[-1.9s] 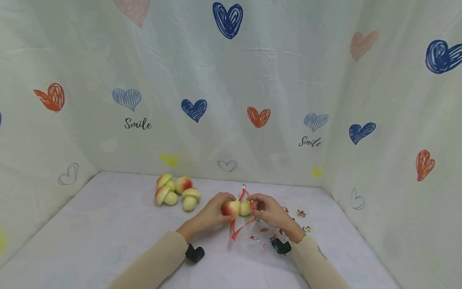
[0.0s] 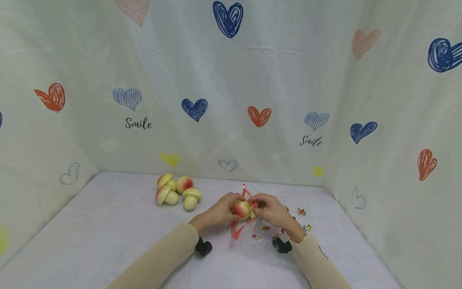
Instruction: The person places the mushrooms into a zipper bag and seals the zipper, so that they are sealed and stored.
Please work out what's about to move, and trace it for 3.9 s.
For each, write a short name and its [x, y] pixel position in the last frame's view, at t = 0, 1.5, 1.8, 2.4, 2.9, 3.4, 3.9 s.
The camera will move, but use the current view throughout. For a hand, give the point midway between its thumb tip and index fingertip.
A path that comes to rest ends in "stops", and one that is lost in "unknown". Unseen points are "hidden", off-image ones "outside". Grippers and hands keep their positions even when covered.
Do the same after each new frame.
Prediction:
left hand: [241, 211] [239, 209] [241, 209] [233, 208] [221, 205] [211, 199] [202, 194]

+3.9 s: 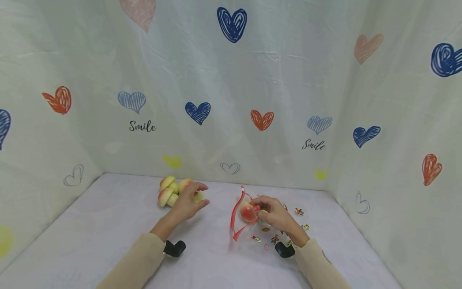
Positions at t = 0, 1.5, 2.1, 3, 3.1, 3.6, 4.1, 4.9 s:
yellow toy mushroom with red-tipped cap: [198, 196] [195, 200] [199, 202] [200, 202] [200, 202] [202, 202] [206, 203] [217, 207]
left hand: [205, 197] [195, 199] [198, 203] [197, 204] [197, 204] [199, 204] [203, 205] [215, 209]

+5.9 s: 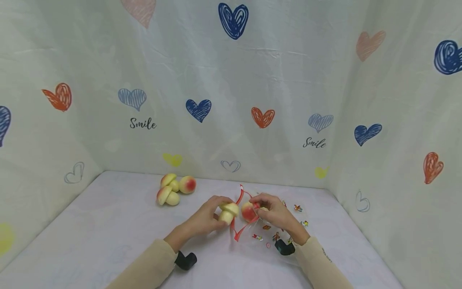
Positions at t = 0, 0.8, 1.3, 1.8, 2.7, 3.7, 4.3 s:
yellow toy mushroom with red-tipped cap: [229, 214] [230, 215] [232, 214] [234, 213] [238, 212] [241, 211] [244, 210]
left hand: [227, 215] [228, 217] [230, 216] [233, 214] [235, 214] [236, 212] [239, 212]

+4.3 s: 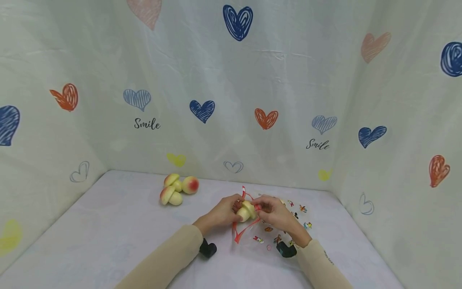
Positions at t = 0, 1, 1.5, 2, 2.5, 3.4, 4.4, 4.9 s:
clear printed bag with red zipper: [269, 223] [270, 223] [270, 223] [270, 223] [270, 222] [271, 221] [274, 219] [279, 216]
yellow toy mushroom with red-tipped cap: [246, 211] [249, 212] [251, 212] [252, 213] [253, 213] [253, 213] [255, 211] [258, 211]
left hand: [242, 213] [242, 214] [245, 212] [247, 213] [241, 213] [216, 209] [193, 209] [184, 206]

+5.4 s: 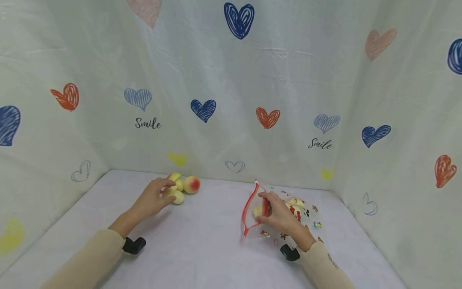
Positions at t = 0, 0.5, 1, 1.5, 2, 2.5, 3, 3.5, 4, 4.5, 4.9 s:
yellow toy mushroom with red-tipped cap: [174, 196] [173, 194] [173, 194] [173, 195] [172, 197] [177, 199] [192, 203] [211, 207] [232, 211] [241, 216] [244, 219]
left hand: [171, 193] [168, 195] [168, 194] [168, 194] [167, 196] [172, 199] [188, 202] [207, 207] [227, 210] [237, 217] [241, 219]

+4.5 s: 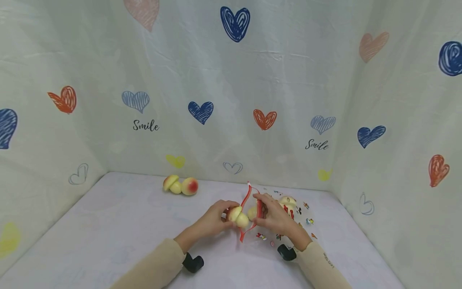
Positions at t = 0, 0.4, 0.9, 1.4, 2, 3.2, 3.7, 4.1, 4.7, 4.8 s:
yellow toy mushroom with red-tipped cap: [238, 217] [242, 219] [247, 221] [250, 223] [254, 223] [260, 225] stops
left hand: [235, 218] [239, 220] [240, 224] [242, 223] [245, 223] [251, 224] [243, 219] [230, 213] [200, 198] [196, 196]

